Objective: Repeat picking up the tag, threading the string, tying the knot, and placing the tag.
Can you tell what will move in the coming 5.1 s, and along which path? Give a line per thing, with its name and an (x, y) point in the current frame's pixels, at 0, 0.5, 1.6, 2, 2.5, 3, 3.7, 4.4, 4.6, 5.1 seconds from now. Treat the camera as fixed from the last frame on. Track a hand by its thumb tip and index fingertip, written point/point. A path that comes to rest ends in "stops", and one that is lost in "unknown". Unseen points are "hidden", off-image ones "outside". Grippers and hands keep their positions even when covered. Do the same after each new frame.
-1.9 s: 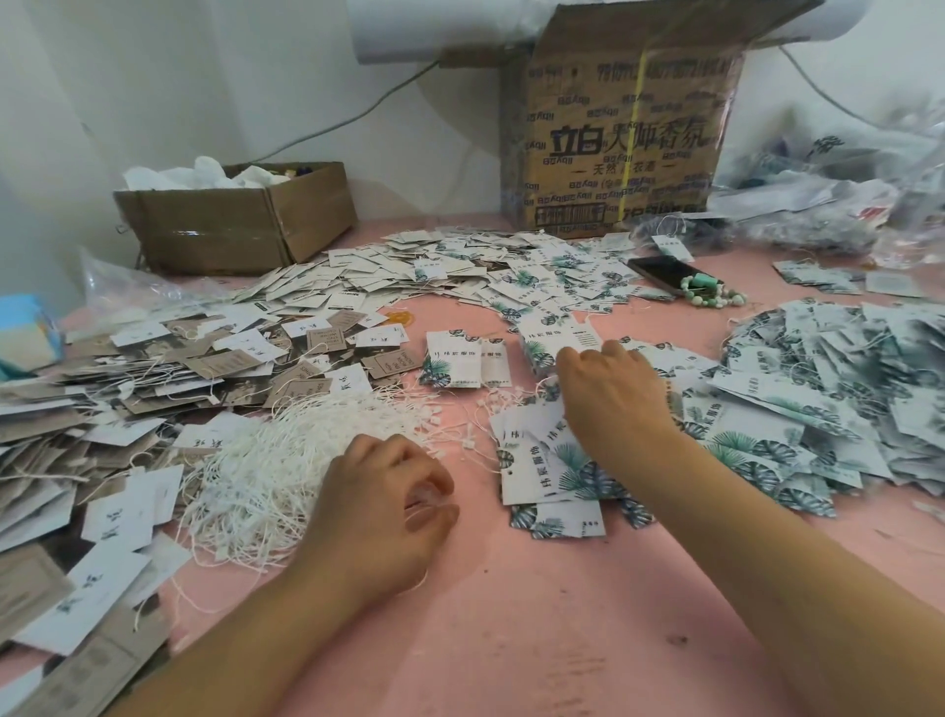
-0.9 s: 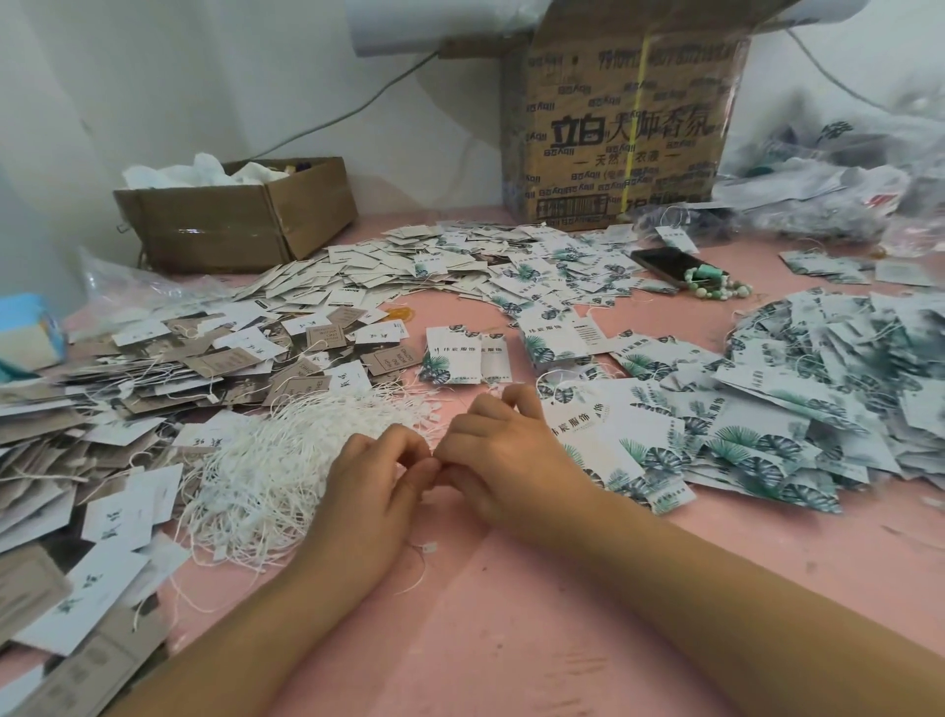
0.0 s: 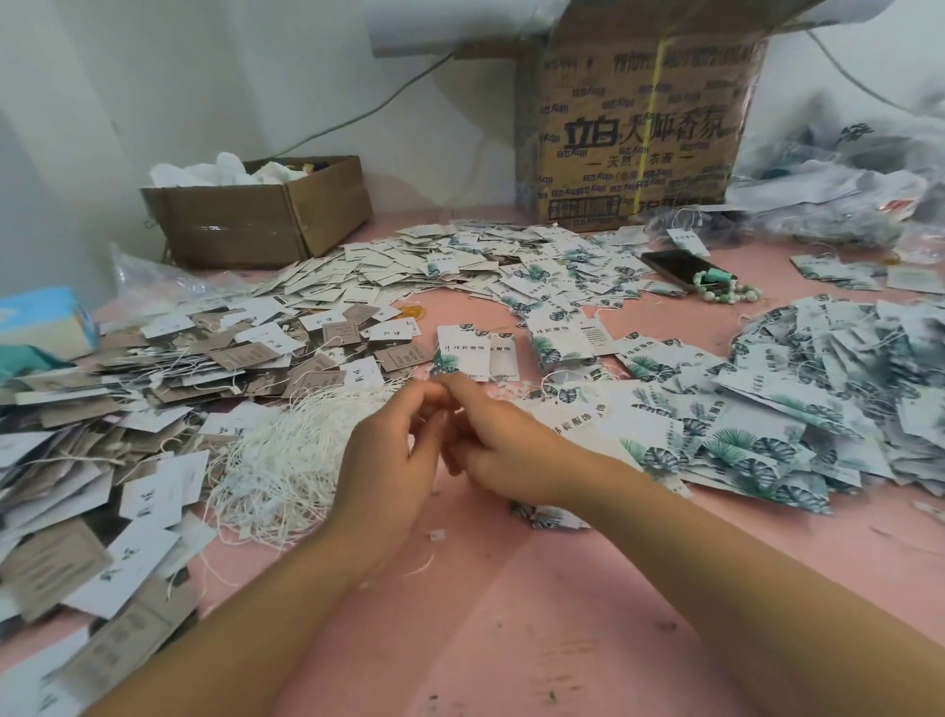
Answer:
narrow leaf-print tag: (462, 350) (462, 350) (474, 348) (469, 339) (464, 314) (471, 313) (487, 368) (491, 370) (495, 371) (497, 374)
wide leaf-print tag: (560, 340) (560, 340) (549, 332) (543, 340) (521, 339) (497, 337) (485, 338) (492, 353) (498, 355) (500, 357)
left hand: (445, 412)/(462, 406) (476, 382)/(462, 346) (468, 361)/(472, 354) (446, 366)/(456, 341) (452, 319)/(465, 325) (479, 346)/(466, 320) (476, 323)/(476, 320) (489, 331)/(498, 320) (496, 333)/(506, 325) (502, 334)/(510, 326)
right hand: (451, 445)/(418, 400) (555, 355)/(550, 341) (543, 350)/(546, 335) (531, 317)/(537, 319) (458, 362)/(465, 361) (496, 312)/(509, 322) (493, 320)/(496, 338) (500, 306)/(501, 307) (500, 302)/(502, 306) (501, 306)/(513, 309)

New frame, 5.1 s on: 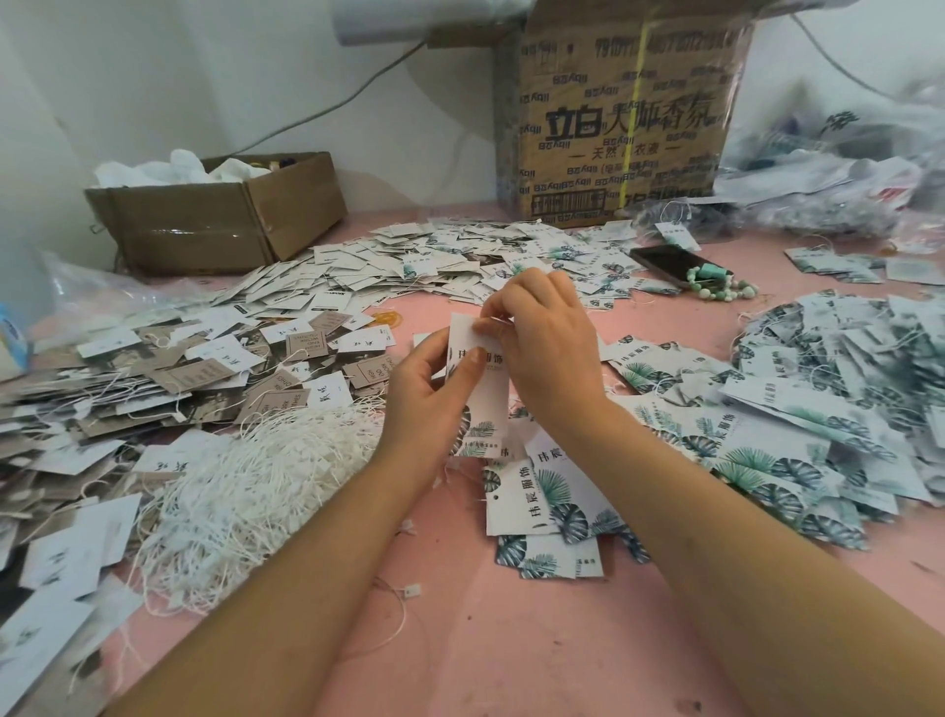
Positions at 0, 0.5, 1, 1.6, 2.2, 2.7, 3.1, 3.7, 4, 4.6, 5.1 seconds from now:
narrow leaf-print tag: (478, 392) (486, 400) (460, 395) (439, 393) (445, 396) (455, 409) (455, 410) (450, 411) (457, 404) (449, 391) (438, 364)
wide leaf-print tag: (477, 381) (479, 399) (454, 391) (438, 381) (446, 383) (459, 393) (460, 395) (456, 398) (456, 390) (473, 377) (458, 334)
white tag string: hidden hidden (467, 333) (453, 323) (442, 328) (448, 326) (447, 329) (448, 344) (459, 330) (464, 306) hidden
left hand: (482, 346)/(492, 337) (460, 353)/(466, 338) (423, 336)/(440, 332) (382, 336)/(384, 330) (418, 314)/(423, 309) (445, 327)/(451, 322) (450, 333)/(455, 328) (454, 340)/(449, 331) (460, 328)/(408, 310) (466, 349)/(458, 340) (434, 317)/(434, 315)
right hand: (480, 313)/(494, 317) (456, 325)/(463, 328) (464, 317)/(472, 329) (522, 311)/(505, 307) (462, 322)/(459, 318) (454, 320)/(448, 316) (455, 325)/(446, 323) (449, 334)/(450, 341) (460, 309)/(459, 324) (467, 284)/(463, 295) (480, 308)/(476, 310)

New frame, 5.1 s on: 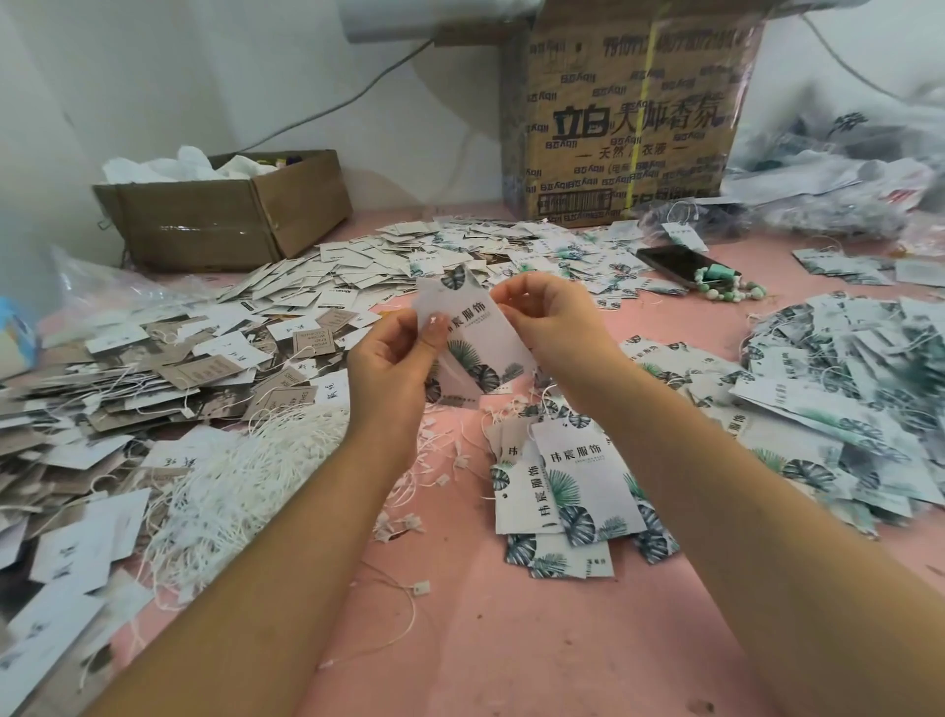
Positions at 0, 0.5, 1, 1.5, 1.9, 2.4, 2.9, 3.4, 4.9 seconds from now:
wide leaf-print tag: (475, 331) (488, 328) (609, 425) (602, 434) stops
white tag string: hidden hidden (461, 463) (465, 468) (470, 470) (472, 347) (471, 345) hidden hidden
left hand: (445, 315)/(444, 313) (456, 302)/(461, 324) (451, 497)/(437, 473) (452, 467)/(438, 471) (448, 464)/(438, 469) (479, 346)/(477, 341) (483, 347)/(472, 330) (446, 368)/(449, 367) (465, 395)/(455, 347)
right hand: (489, 307)/(486, 308) (487, 321)/(491, 327) (586, 369)/(596, 379) (555, 353)/(560, 365) (514, 357)/(510, 370) (467, 337)/(480, 362) (474, 333)/(472, 349) (608, 325)/(592, 320) (535, 382)/(539, 345)

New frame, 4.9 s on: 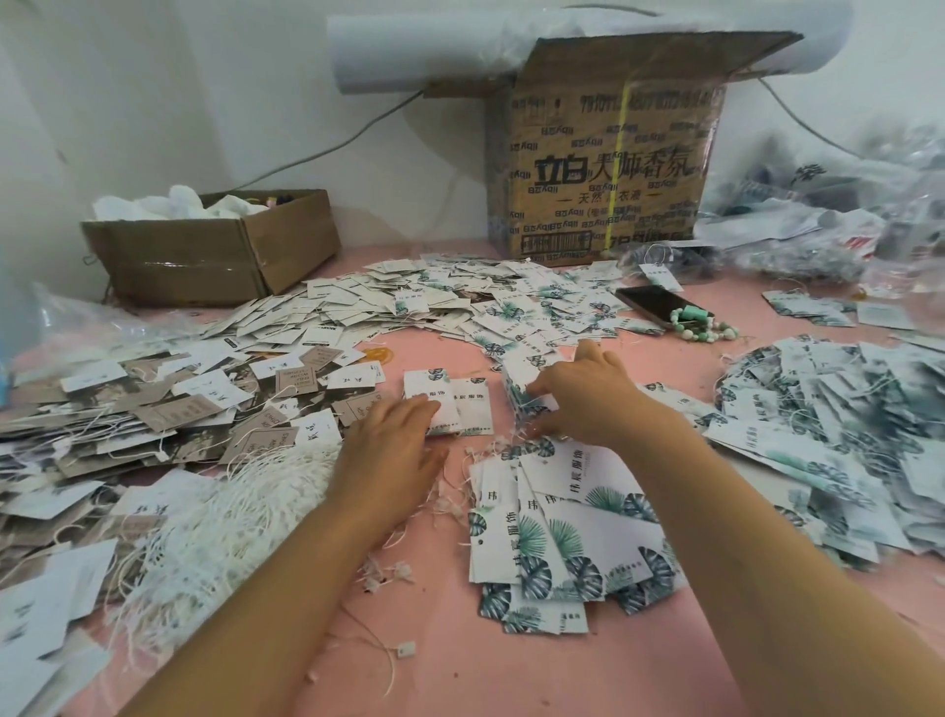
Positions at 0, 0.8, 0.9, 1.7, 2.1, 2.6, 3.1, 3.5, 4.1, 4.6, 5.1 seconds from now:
narrow leaf-print tag: (430, 396) (430, 396) (430, 396) (428, 387) (427, 391) (440, 410) (438, 398) (419, 394) (440, 434) (445, 432) (454, 430)
wide leaf-print tag: (529, 378) (529, 376) (527, 376) (525, 369) (488, 376) (484, 397) (470, 424) (416, 384) (436, 388) (444, 404) (451, 413)
wide leaf-print tag: hidden hidden hidden (534, 402) (480, 422) (471, 423) stops
left hand: (447, 437)/(437, 388) (455, 425)/(430, 421) (450, 423)/(429, 421) (437, 417)/(441, 404) (437, 424)/(437, 422) (435, 406)/(435, 410) (419, 446)/(427, 388) (423, 432)/(447, 390) (434, 388)/(447, 418) (447, 416)/(442, 377) (460, 426)/(448, 376)
right hand: (515, 424)/(520, 385) (545, 368)/(521, 361) (544, 360)/(520, 351) (507, 358)/(516, 360) (473, 360)/(483, 357) (466, 367)/(468, 360) (442, 399)/(454, 391) (432, 442)/(427, 437) (456, 346)/(458, 350) (457, 346)/(455, 351) (454, 353)/(453, 357)

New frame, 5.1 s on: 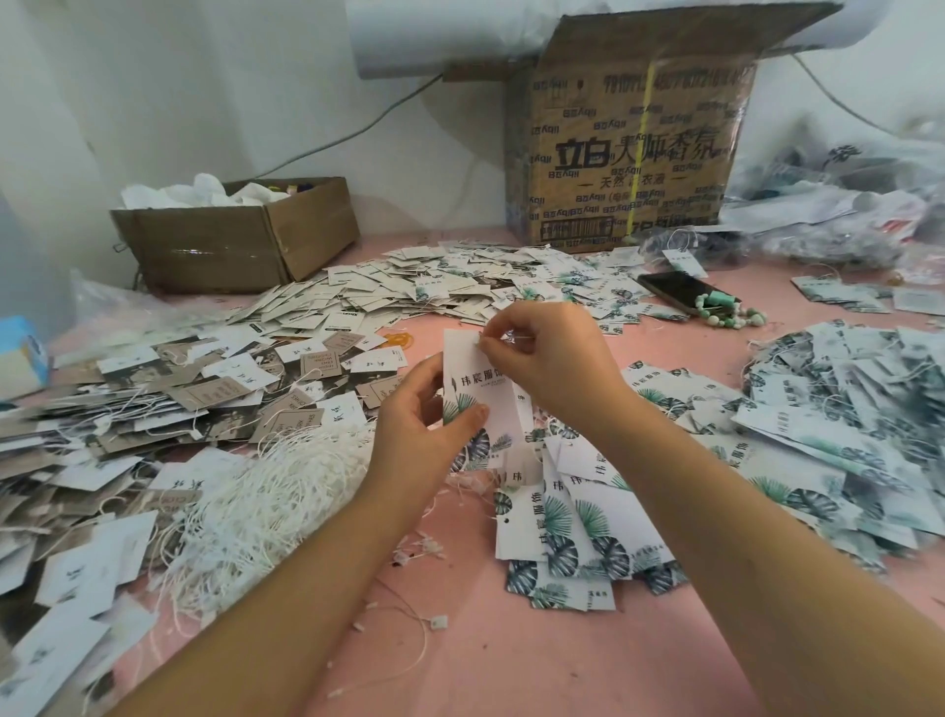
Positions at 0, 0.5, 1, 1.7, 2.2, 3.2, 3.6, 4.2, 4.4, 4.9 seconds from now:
narrow leaf-print tag: (480, 411) (491, 406) (496, 401) (495, 412) (496, 417) (428, 406) (473, 435) (475, 436) (477, 440) (482, 448)
wide leaf-print tag: (478, 393) (482, 399) (490, 397) (490, 412) (492, 416) (431, 401) (477, 431) (479, 433) (479, 437) (485, 444)
white tag string: hidden hidden hidden (468, 353) (450, 360) (465, 333) (470, 354) (468, 358) (466, 363) (471, 366)
left hand: (485, 407)/(475, 357) (446, 366)/(461, 357) (469, 387)/(463, 357) (434, 374)/(463, 356) (446, 368)/(453, 373) (397, 335)/(395, 321) (468, 357)/(469, 339) (468, 363)/(457, 351) (470, 369)/(459, 356) (478, 376)/(459, 362)
right hand: (480, 335)/(478, 339) (471, 340)/(470, 347) (470, 341)/(467, 344) (467, 345)/(467, 350) (453, 364)/(454, 363) (537, 322)/(522, 318) (472, 349)/(466, 349) (466, 353)/(463, 351) (465, 355)/(463, 360) (465, 367)/(473, 368)

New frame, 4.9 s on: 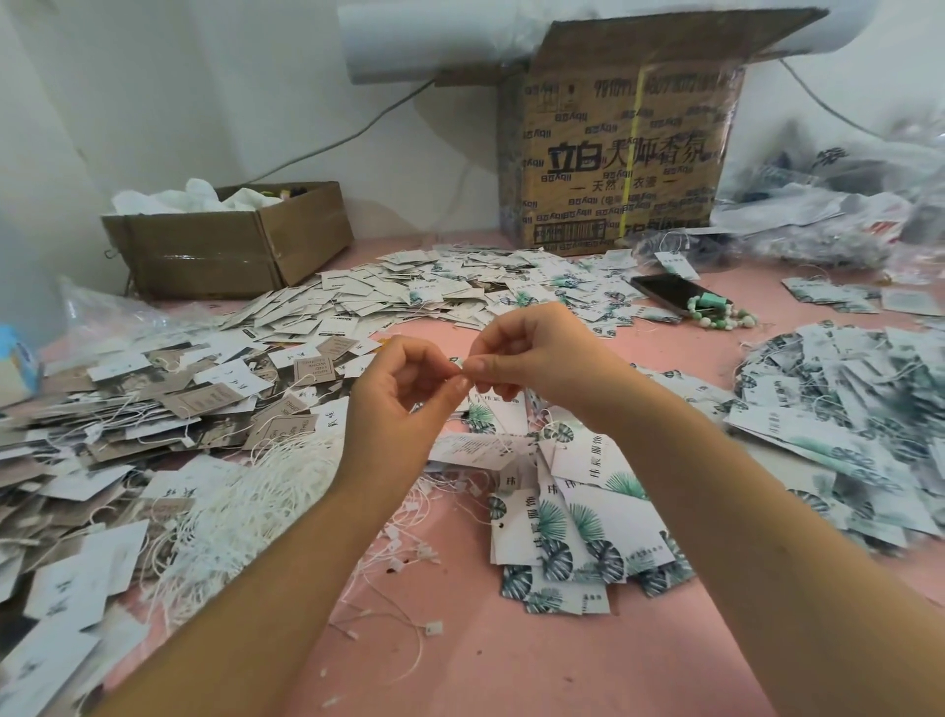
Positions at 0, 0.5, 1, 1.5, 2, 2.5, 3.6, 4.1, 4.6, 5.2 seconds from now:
narrow leaf-print tag: (475, 452) (470, 433) (477, 404) (458, 402) hidden hidden hidden hidden hidden hidden
wide leaf-print tag: (478, 449) (473, 430) (472, 391) (447, 373) (614, 439) (599, 465) (599, 465) (599, 465) hidden hidden
white tag string: (464, 371) (479, 358) (500, 327) hidden hidden hidden hidden hidden hidden hidden
white tag string: hidden hidden hidden hidden (482, 479) (485, 460) (489, 377) (471, 423) hidden hidden
left hand: (472, 380)/(452, 367) (538, 470)/(499, 398) (472, 396)/(466, 369) (447, 371)/(438, 357) (487, 494)/(479, 475) (482, 442)/(472, 445) (460, 389)/(474, 413) (454, 388)/(472, 407) (474, 422)/(477, 399) (488, 441)/(484, 395)
right hand: (458, 372)/(466, 372) (471, 329)/(476, 344) (501, 320)/(504, 326) (470, 384)/(454, 378) (577, 397)/(568, 403) (500, 407)/(499, 404) (516, 335)/(520, 342) (513, 405)/(486, 375) (494, 427)/(494, 397) (508, 413)/(507, 416)

